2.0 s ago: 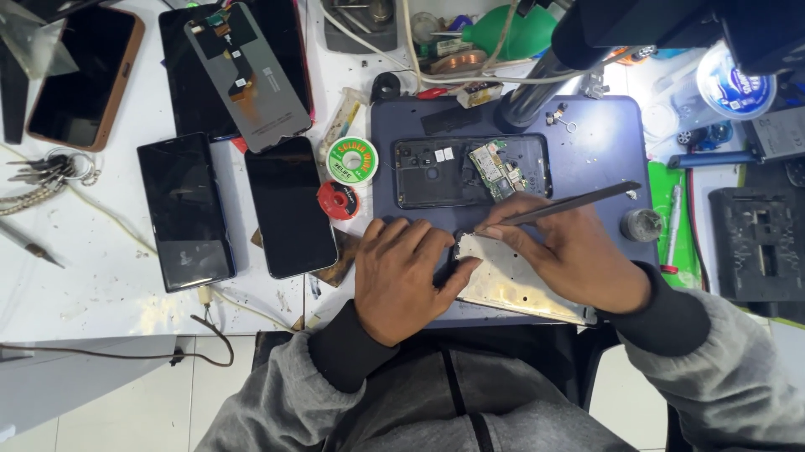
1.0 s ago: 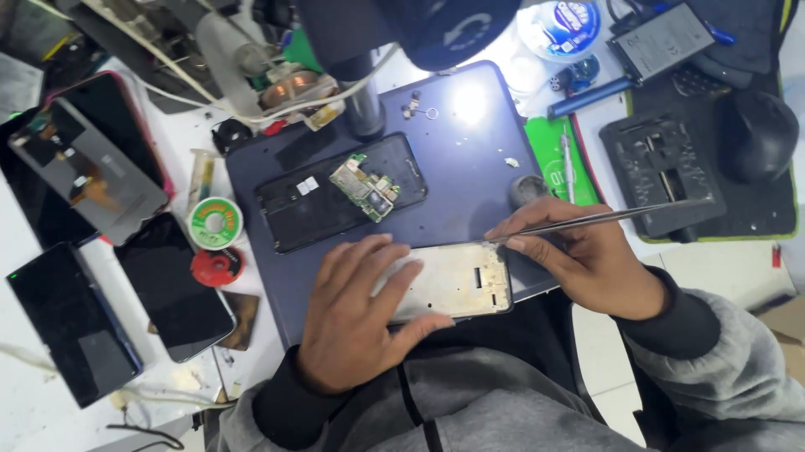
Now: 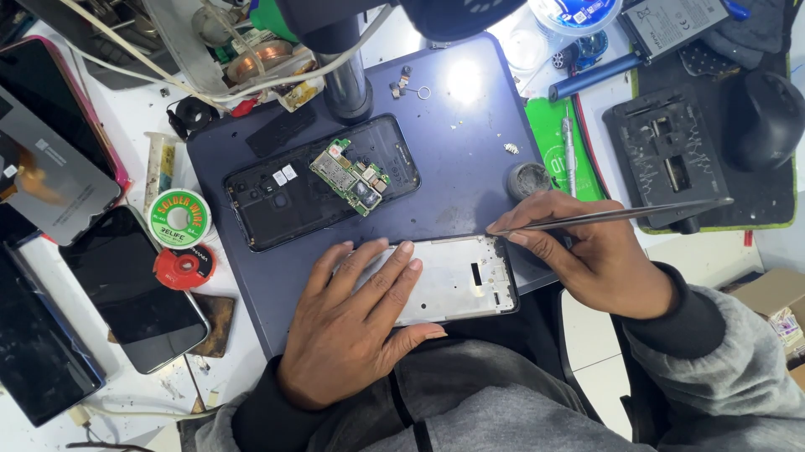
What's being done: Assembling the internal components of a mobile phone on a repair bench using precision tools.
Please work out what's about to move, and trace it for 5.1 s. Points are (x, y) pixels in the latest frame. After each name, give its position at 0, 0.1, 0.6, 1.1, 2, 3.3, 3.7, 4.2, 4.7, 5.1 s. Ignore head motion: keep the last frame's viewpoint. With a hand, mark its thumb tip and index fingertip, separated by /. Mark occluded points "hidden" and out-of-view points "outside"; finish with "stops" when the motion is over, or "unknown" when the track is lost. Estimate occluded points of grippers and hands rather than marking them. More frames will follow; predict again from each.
silver phone midframe with black rim: (434, 281) (433, 282) (430, 282) (429, 283) (408, 284) (410, 292) (405, 289) (414, 282) (426, 287) (433, 286)
long thin metal scraping tool: (610, 217) (608, 217) (577, 215) (563, 206) (478, 197) (376, 207) (408, 210) (551, 328) (707, 233) (705, 221)
left hand: (444, 333)/(418, 265) (444, 332)/(416, 265) (446, 336)/(413, 269) (445, 334)/(411, 269) (440, 335)/(405, 285) (437, 332)/(396, 288) (435, 332)/(398, 281) (432, 334)/(425, 323) (324, 267)/(290, 308) (455, 338)/(438, 257)
right hand: (519, 237)/(506, 231) (518, 238)/(504, 231) (499, 238)/(482, 230) (480, 238)/(467, 234) (413, 243)/(412, 255) (320, 256)/(328, 257) (342, 247)/(337, 243) (450, 354)/(442, 321) (590, 237)/(589, 215) (599, 218)/(575, 197)

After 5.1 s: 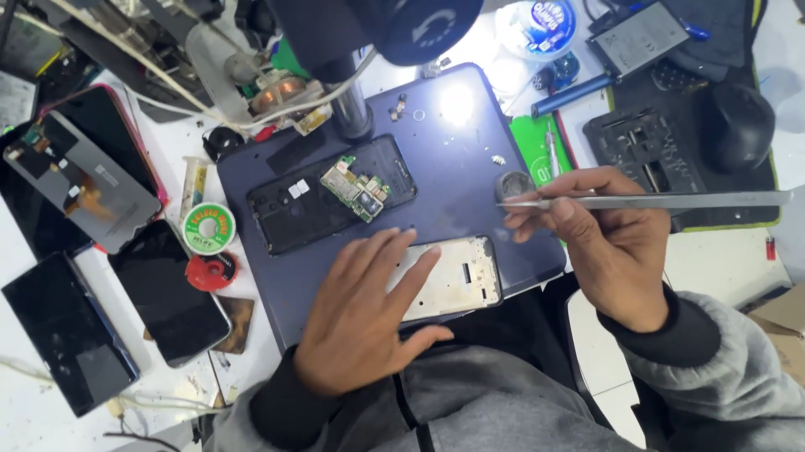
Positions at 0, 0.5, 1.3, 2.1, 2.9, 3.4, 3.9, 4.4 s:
silver phone midframe with black rim: (428, 279) (399, 285) (398, 293) (399, 292) (399, 294) (383, 274) (378, 310) (389, 297)
long thin metal scraping tool: (648, 202) (572, 241) (535, 258) (505, 247) (515, 219) (533, 266) (539, 265) (521, 270)
left hand: (450, 328)/(430, 251) (439, 313)/(388, 244) (438, 321)/(379, 254) (435, 323)/(379, 252) (435, 323)/(376, 251) (422, 293)/(400, 269) (375, 262)/(337, 296) (432, 307)/(373, 251)
right hand: (560, 205)/(542, 190) (477, 246)/(484, 239) (452, 255)/(457, 252) (428, 247)/(429, 240) (430, 230)/(434, 224) (442, 289)/(443, 274) (456, 255)/(460, 248) (443, 257)/(446, 250)

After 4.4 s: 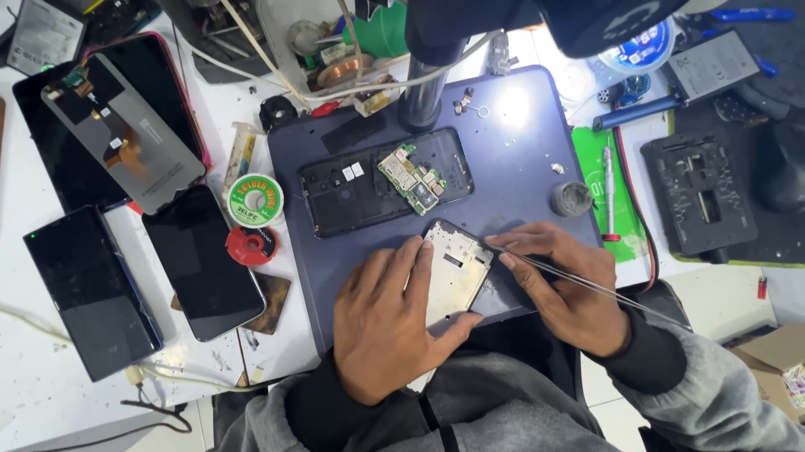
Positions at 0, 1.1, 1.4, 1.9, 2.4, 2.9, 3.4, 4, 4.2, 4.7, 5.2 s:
silver phone midframe with black rim: (440, 296) (447, 297) (446, 298) (450, 295) (444, 293) (423, 271) (414, 298) (444, 297) (441, 297) stops
long thin metal scraping tool: (589, 285) (574, 283) (568, 277) (563, 269) (551, 236) (596, 317) (663, 206) (625, 160) (615, 151) stops
left hand: (483, 312)/(430, 248) (470, 311)/(424, 251) (470, 311)/(425, 249) (469, 311)/(426, 250) (474, 312)/(428, 249) (497, 321)/(489, 314) (444, 286)/(434, 291) (407, 275)/(401, 266) (391, 267)/(380, 235) (399, 269)/(369, 237) outside
right hand: (505, 263)/(507, 256) (494, 259)/(495, 254) (484, 253)/(487, 251) (476, 248)/(475, 243) (488, 232)/(490, 228) (522, 338)/(518, 320) (650, 219)/(634, 218) (624, 178)/(643, 146) (578, 199)/(596, 175) (566, 219)/(571, 194) (571, 210)/(576, 189)

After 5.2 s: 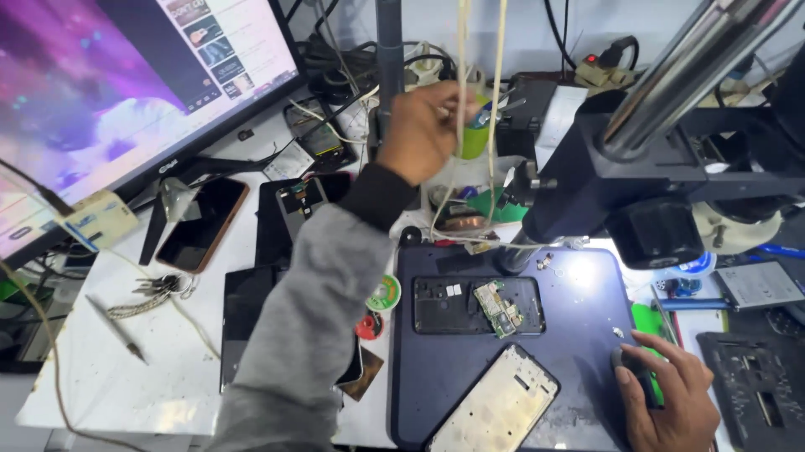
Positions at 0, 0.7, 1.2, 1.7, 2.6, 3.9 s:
silver phone midframe with black rim: (493, 409) (493, 409) (493, 409) (493, 409) (493, 409) (515, 414)
blue-handled brush: hidden (493, 47) (399, 147) (552, 412) (591, 397) (568, 396)
left hand: (468, 116)/(476, 102) (489, 54)/(495, 56) (386, 80)/(386, 79) (576, 436)/(556, 419) (564, 422)/(560, 435) outside/(510, 411)
right hand: (622, 365)/(626, 349) (623, 365)/(624, 349) (625, 374)/(627, 358) (535, 441)/(533, 428) (590, 392)/(563, 385) (538, 387)/(522, 375)

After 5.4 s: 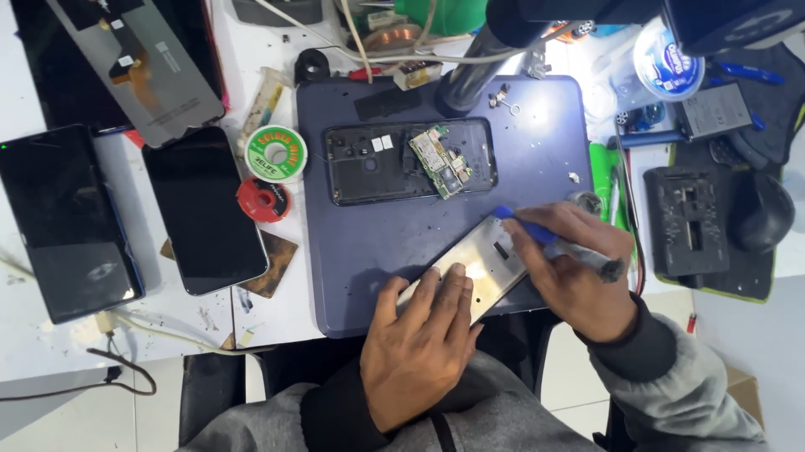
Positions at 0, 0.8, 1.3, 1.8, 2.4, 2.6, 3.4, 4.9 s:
silver phone midframe with black rim: (470, 274) (475, 276) (476, 272) (474, 269) (474, 271) (473, 275) (476, 274) (520, 318)
blue-handled brush: (553, 241) (565, 237) (610, 259) (594, 272) (586, 275) (562, 256) (589, 251) (637, 254)
left hand: (484, 319)/(468, 282) (487, 325)/(472, 286) (517, 331)/(504, 273) (497, 310)/(504, 277) (497, 314)/(505, 280) (500, 315)/(507, 282) (504, 315)/(506, 278) (533, 281)/(505, 250)
right hand: (500, 237)/(506, 238) (517, 231)/(520, 227) (557, 257)/(561, 237) (546, 256)/(552, 257) (543, 258)/(544, 254) (532, 246)/(531, 236) (539, 237)/(543, 226) (597, 227)/(583, 210)

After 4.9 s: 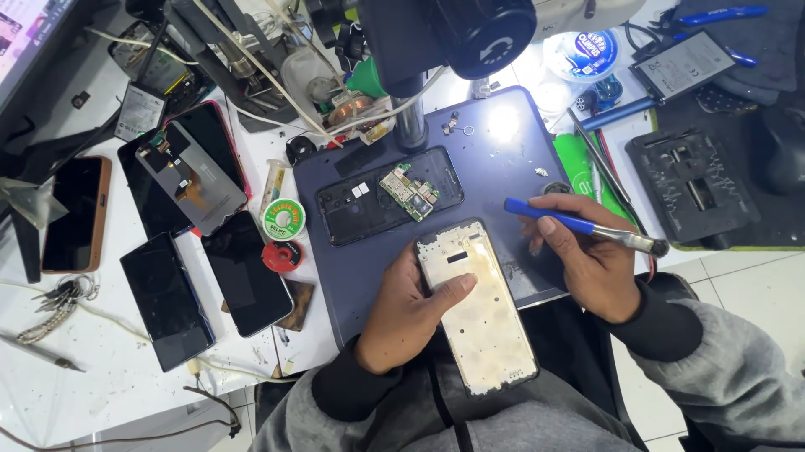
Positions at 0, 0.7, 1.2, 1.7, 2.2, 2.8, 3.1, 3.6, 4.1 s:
silver phone midframe with black rim: (475, 306) (474, 306) (466, 271) (473, 268) (465, 282) (461, 282) (462, 281) (472, 266) (470, 274)
blue-handled brush: (585, 227) (581, 228) (586, 226) (585, 229) (577, 238) (550, 246) (543, 256) (476, 336) (510, 306)
left hand: (474, 272)/(461, 251) (477, 283)/(465, 242) (444, 263)/(433, 248) (422, 272)/(428, 253) (445, 289)/(441, 272) (446, 292)/(444, 273) (448, 294)/(444, 276) (449, 306)/(443, 276) (455, 296)/(449, 274)
right hand: (537, 211)/(527, 200) (539, 222)/(529, 205) (546, 216)/(534, 196) (529, 232)/(532, 204) (527, 227)/(518, 202) (500, 235)/(495, 221) (491, 250)/(487, 236) (432, 324)/(426, 291) (458, 292)/(457, 268)

